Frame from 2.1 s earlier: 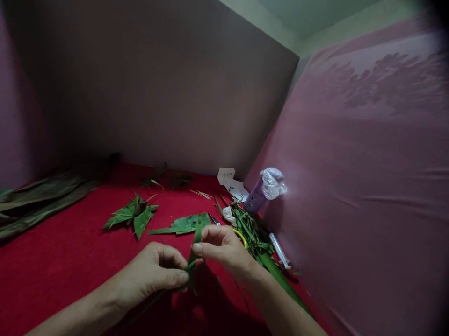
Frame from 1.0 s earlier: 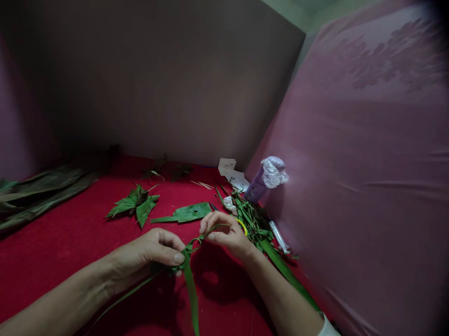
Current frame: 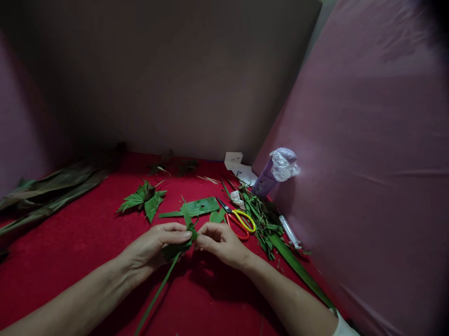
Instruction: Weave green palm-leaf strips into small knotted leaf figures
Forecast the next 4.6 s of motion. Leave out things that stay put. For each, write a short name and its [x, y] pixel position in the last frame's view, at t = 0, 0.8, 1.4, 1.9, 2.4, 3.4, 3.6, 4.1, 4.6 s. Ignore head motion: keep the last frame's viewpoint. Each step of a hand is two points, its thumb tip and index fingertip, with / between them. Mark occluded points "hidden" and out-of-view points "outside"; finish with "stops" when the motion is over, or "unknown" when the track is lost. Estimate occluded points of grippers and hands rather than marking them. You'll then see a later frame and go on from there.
partly woven green palm-leaf figure: [189, 239] [192, 239] [196, 261] [193, 254] [201, 247] [189, 227] [190, 228] [200, 240] [202, 241]
left hand: [195, 234]/[188, 236] [199, 234]/[193, 242] [190, 269]/[188, 278] [195, 262]/[190, 271] [193, 248]/[200, 253] [181, 235]/[190, 228] [181, 235]/[192, 229] [189, 244]/[202, 243] [189, 243]/[201, 243]
right hand: [196, 238]/[197, 245] [197, 237]/[200, 246] [208, 249]/[194, 242] [210, 243]/[199, 240] [219, 236]/[209, 235] [194, 249]/[199, 260] [210, 234]/[203, 236] [209, 237]/[203, 238] [213, 240]/[209, 241]

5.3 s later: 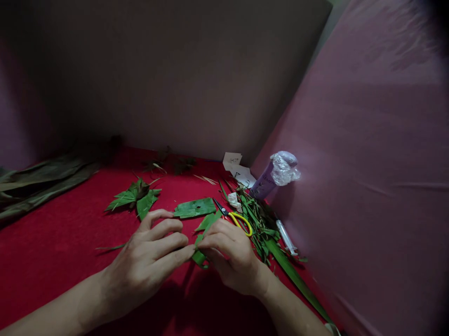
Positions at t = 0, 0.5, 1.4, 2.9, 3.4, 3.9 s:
partly woven green palm-leaf figure: [198, 254] [195, 252] [196, 243] [199, 250] [198, 242] [196, 241]
left hand: [185, 250]/[198, 254] [188, 248]/[197, 254] [186, 247]/[190, 250] [184, 247]/[200, 248] [185, 243]/[200, 241] [188, 247]/[194, 245]
right hand: [206, 248]/[198, 252] [206, 249]/[197, 253] [213, 244]/[207, 247] [208, 244]/[205, 248] [205, 239]/[205, 241] [205, 244]/[203, 249]

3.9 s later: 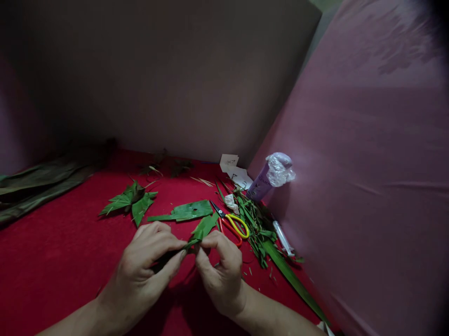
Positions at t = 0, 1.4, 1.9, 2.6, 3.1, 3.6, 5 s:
partly woven green palm-leaf figure: [192, 245] [188, 250] [186, 249] [184, 250] [186, 253] [186, 263] [185, 241]
left hand: [183, 251]/[189, 249] [182, 259]/[193, 238] [178, 256]/[188, 241] [176, 256]/[185, 251] [168, 252]/[181, 258] [157, 281]/[185, 284] [182, 243]/[176, 240]
right hand: [201, 248]/[199, 253] [196, 258]/[190, 261] [197, 255]/[189, 254] [194, 264]/[188, 259] [206, 249]/[196, 246] [209, 254]/[199, 254] [199, 242]/[199, 249]

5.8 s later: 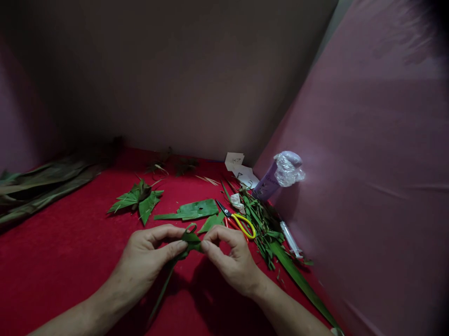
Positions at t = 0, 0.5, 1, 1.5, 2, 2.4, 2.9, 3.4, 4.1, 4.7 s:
left hand: [192, 242]/[192, 233] [189, 241]/[190, 228] [188, 240]/[189, 233] [189, 242]/[194, 237] [189, 240]/[193, 232] [197, 253]/[194, 250] [194, 252]/[196, 236] [194, 250]/[194, 235] [195, 245]/[193, 241] [192, 242]/[190, 237]
right hand: [203, 243]/[206, 254] [210, 245]/[211, 253] [209, 239]/[204, 247] [202, 248]/[204, 259] [205, 246]/[209, 259] [202, 250]/[205, 262] [205, 252]/[209, 264] [202, 250]/[202, 258] [202, 249]/[200, 253] [202, 253]/[204, 262]

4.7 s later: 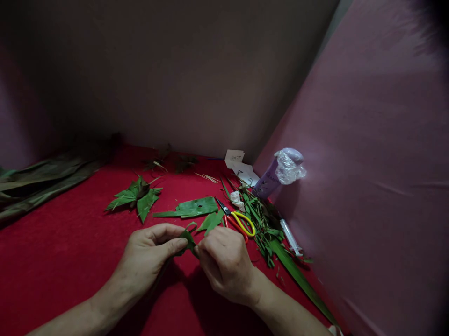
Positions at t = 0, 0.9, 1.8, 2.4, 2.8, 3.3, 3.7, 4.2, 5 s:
partly woven green palm-leaf figure: [188, 240] [188, 238] [190, 242] [188, 243] [187, 260] [187, 264] [186, 264] [188, 268] [187, 247]
left hand: [190, 240]/[189, 235] [193, 243]/[189, 238] [194, 239]/[191, 239] [189, 245]/[193, 240] [176, 254]/[181, 267] [176, 256]/[181, 271] [174, 261]/[181, 271] [183, 265]/[202, 262] [202, 256]/[186, 257]
right hand: [200, 251]/[202, 260] [198, 246]/[204, 255] [197, 250]/[205, 257] [206, 250]/[198, 248] [214, 272]/[201, 262] [212, 274]/[203, 271] [208, 281]/[198, 275] [209, 262]/[198, 263] [198, 256]/[201, 259]

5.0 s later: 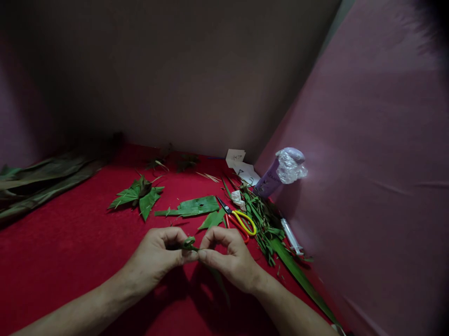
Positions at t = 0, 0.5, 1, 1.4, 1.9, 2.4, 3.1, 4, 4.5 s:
left hand: [204, 254]/[189, 254] [200, 246]/[192, 250] [200, 244]/[194, 249] [200, 246]/[194, 238] [197, 245]/[190, 244] [198, 246]/[193, 239] [200, 244]/[191, 250] [200, 250]/[197, 251] [201, 249]/[193, 251]
right hand: [200, 254]/[204, 256] [201, 251]/[207, 253] [205, 252]/[209, 251] [204, 251]/[208, 251] [199, 248]/[200, 246] [200, 245]/[203, 255] [200, 251]/[203, 260] [205, 246]/[209, 255] [203, 247]/[207, 256]

